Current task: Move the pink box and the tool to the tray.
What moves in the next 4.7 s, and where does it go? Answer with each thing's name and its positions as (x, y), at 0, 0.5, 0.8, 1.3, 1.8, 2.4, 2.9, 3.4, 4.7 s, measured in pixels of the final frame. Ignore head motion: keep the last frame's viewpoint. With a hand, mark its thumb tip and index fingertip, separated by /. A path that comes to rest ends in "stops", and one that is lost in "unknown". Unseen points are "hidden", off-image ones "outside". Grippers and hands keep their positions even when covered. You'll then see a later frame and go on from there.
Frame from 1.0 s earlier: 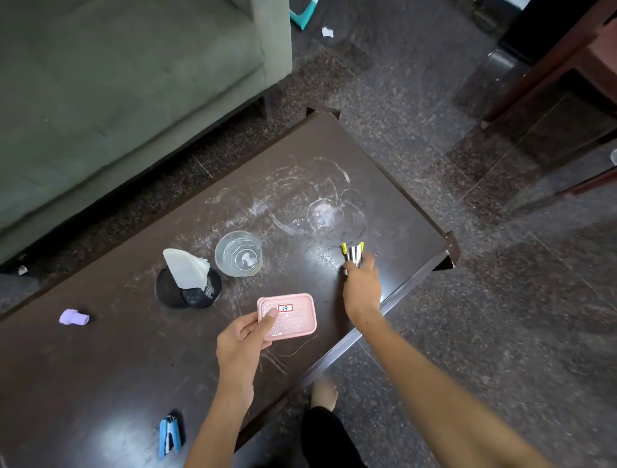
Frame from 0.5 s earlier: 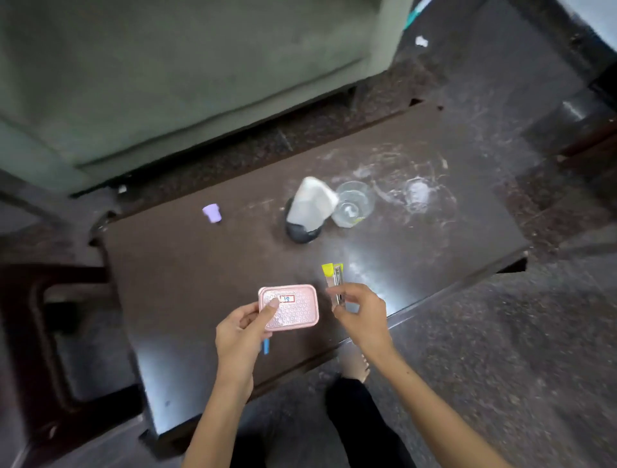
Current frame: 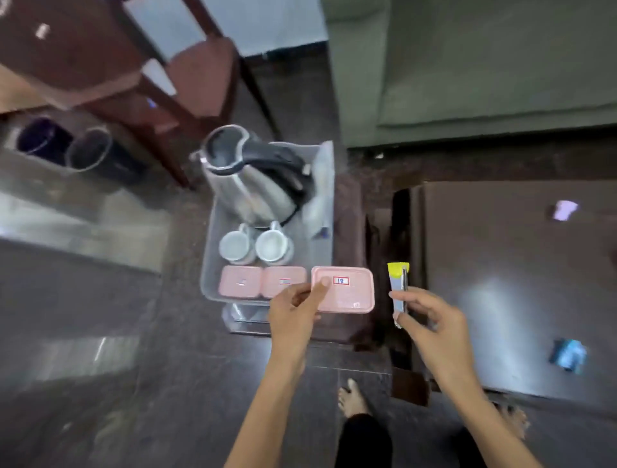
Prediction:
pink box with label: (342, 290) (242, 281) (231, 278) stops
yellow and metal stapler: (398, 290) (297, 258) (288, 260) (293, 265) (292, 266) (297, 264) (299, 258) (297, 250) hidden
left hand: (318, 279)/(319, 289) (224, 272)/(224, 281) (247, 290)/(248, 280) (248, 299)/(243, 287) (250, 297)/(244, 286) (248, 298)/(241, 286) (291, 295)/(291, 297) (271, 287)/(271, 269) (568, 342)/(564, 333)
right hand: (388, 317)/(382, 296) (305, 284)/(290, 266) (296, 287)/(279, 271) (300, 291)/(283, 274) (300, 292)/(284, 273) (304, 289)/(291, 272) (305, 283)/(292, 265) (307, 262)/(302, 256) (580, 339)/(602, 337)

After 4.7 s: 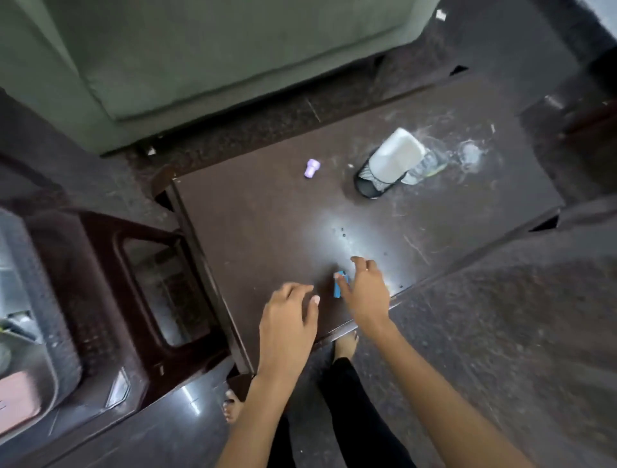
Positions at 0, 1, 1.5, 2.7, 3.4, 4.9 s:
small blue stapler: (340, 284) (307, 212) (285, 229) outside outside outside
small purple bottle: (312, 168) (312, 168) (302, 208) hidden (28, 341) hidden
left hand: (314, 296)/(313, 287) (296, 213)/(302, 218) (275, 229)/(281, 232) outside outside outside
right hand: (339, 273)/(353, 263) (333, 193)/(327, 186) (313, 210)/(303, 206) outside (9, 364)/outside (48, 377)/(39, 367)

